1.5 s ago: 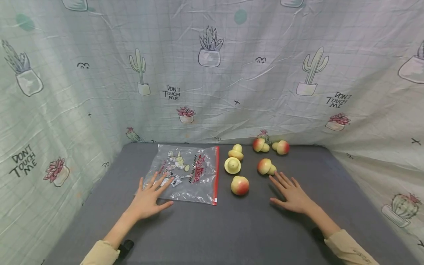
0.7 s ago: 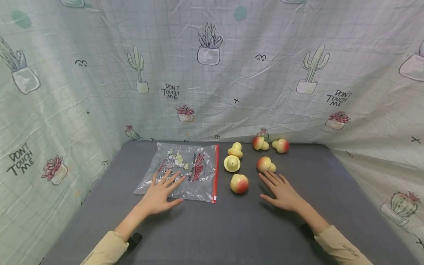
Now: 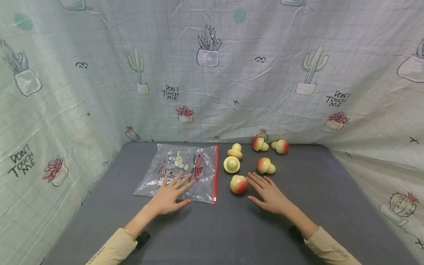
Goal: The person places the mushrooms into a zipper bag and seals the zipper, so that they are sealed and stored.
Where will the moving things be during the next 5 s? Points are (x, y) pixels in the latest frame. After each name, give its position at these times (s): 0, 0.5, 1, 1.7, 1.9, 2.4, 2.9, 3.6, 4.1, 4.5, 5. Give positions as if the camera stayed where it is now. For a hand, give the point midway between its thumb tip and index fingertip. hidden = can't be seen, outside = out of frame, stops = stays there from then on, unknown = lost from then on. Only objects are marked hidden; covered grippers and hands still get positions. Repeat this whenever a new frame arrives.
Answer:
left hand: (191, 191) (193, 191) (197, 190) (201, 188) (201, 187) (203, 184) unknown
right hand: (247, 189) (236, 190) (228, 188) (221, 185) (219, 184) (217, 180) (217, 183) (217, 186) stops

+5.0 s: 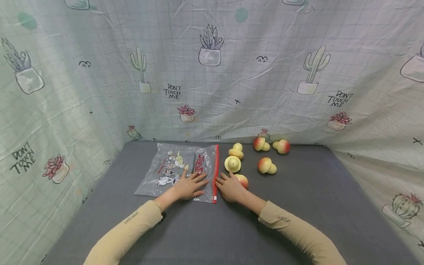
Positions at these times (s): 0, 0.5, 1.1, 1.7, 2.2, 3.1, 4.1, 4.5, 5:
left hand: (205, 188) (212, 181) (212, 181) unknown

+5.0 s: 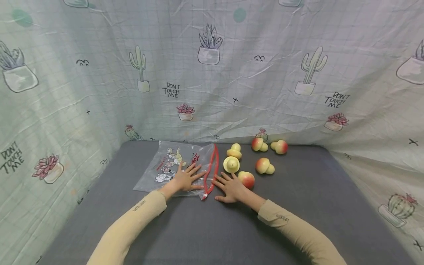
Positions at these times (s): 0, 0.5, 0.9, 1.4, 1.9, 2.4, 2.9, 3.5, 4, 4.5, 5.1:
left hand: (203, 181) (200, 176) (199, 177) (196, 176) (192, 178) stops

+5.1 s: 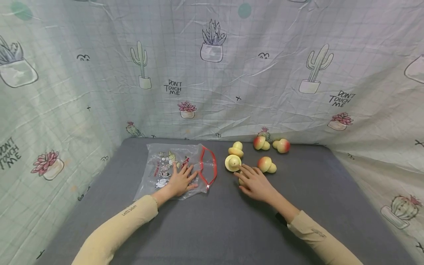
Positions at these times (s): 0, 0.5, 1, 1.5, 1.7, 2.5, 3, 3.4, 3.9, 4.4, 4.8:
red-capped yellow toy mushroom: (246, 179) (246, 179) (246, 179) (244, 180) (244, 180) (243, 180) (242, 180) (239, 179) (237, 178) (232, 176) (229, 173)
right hand: (236, 181) (240, 181) (243, 182) (242, 182) (241, 183) (241, 183) (238, 182) (236, 181) (232, 180) (226, 177) (224, 175)

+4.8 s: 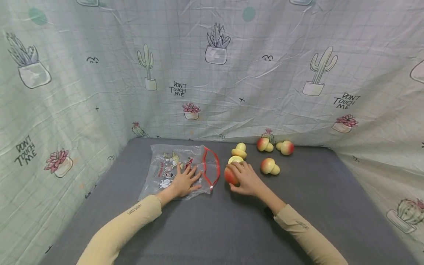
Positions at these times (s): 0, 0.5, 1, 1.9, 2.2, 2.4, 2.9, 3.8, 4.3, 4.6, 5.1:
red-capped yellow toy mushroom: (233, 174) (229, 170) (223, 167) (215, 164) stops
right hand: (227, 176) (223, 171) (218, 167) (209, 165) (208, 164) (208, 163) (209, 164) (215, 160) stops

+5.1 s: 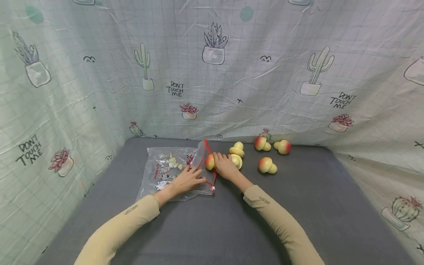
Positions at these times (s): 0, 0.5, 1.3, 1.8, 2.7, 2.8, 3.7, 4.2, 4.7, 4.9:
red-capped yellow toy mushroom: (212, 162) (208, 162) (210, 165) (209, 162) (209, 162) (209, 162) (205, 161) (202, 159) stops
right hand: (212, 160) (211, 162) (213, 166) (210, 163) (214, 168) (214, 169) (212, 168) (210, 167) stops

